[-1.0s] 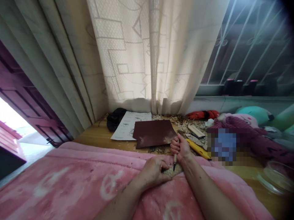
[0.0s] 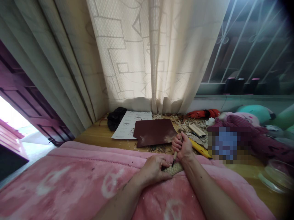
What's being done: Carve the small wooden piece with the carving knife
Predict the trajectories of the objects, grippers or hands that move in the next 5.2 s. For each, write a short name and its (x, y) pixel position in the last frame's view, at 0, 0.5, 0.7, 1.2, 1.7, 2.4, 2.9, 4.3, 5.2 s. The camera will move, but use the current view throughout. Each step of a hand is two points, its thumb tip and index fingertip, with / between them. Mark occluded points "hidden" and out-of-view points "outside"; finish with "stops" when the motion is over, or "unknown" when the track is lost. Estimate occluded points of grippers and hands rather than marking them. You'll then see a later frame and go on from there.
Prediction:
wooden-handled carving knife: (176, 152) (176, 151) (176, 151) (174, 153) (170, 153) (172, 155) (165, 157) (170, 153) (169, 152)
right hand: (181, 131)/(181, 139) (180, 131)/(181, 139) (180, 131)/(180, 139) (176, 130)/(177, 139) (167, 131)/(169, 141) (171, 129)/(172, 138) (156, 139)/(160, 148) (166, 131)/(168, 139) (164, 135)/(165, 141)

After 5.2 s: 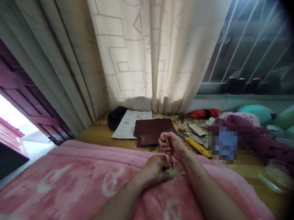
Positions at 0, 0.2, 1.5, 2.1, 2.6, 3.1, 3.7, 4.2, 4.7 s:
wooden-handled carving knife: (169, 152) (170, 152) (177, 151) stops
right hand: (164, 135)/(165, 140) (163, 133)/(165, 139) (176, 128)/(176, 135) (180, 128)/(179, 135) stops

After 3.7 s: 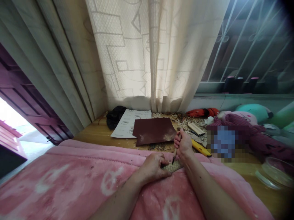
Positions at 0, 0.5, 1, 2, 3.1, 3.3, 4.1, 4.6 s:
right hand: (181, 128)/(179, 134) (180, 128)/(178, 134) (179, 128)/(178, 134) (172, 132)/(173, 140) (181, 130)/(179, 139) (176, 130)/(174, 137) stops

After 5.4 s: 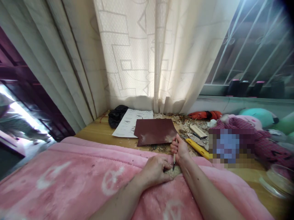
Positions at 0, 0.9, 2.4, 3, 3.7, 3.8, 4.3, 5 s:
wooden-handled carving knife: (175, 155) (179, 151) (178, 150) (178, 150) (177, 152) stops
right hand: (177, 134)/(175, 140) (185, 131)/(183, 138) (184, 129)/(181, 136) (184, 128)/(180, 136) (183, 129)/(179, 136) stops

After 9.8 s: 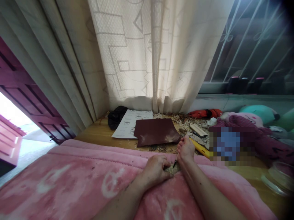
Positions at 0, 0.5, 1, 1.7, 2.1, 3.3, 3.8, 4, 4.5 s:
wooden-handled carving knife: (178, 157) (176, 152) (177, 151) (178, 150) (178, 150) (177, 150) (176, 150) (173, 152) (173, 153)
right hand: (188, 133)/(184, 141) (182, 130)/(178, 138) (179, 133)/(178, 138) (181, 131)/(180, 137) (185, 131)/(183, 137) (184, 129)/(182, 136) (179, 130)/(177, 137) (174, 132)/(173, 140) (174, 132)/(172, 140)

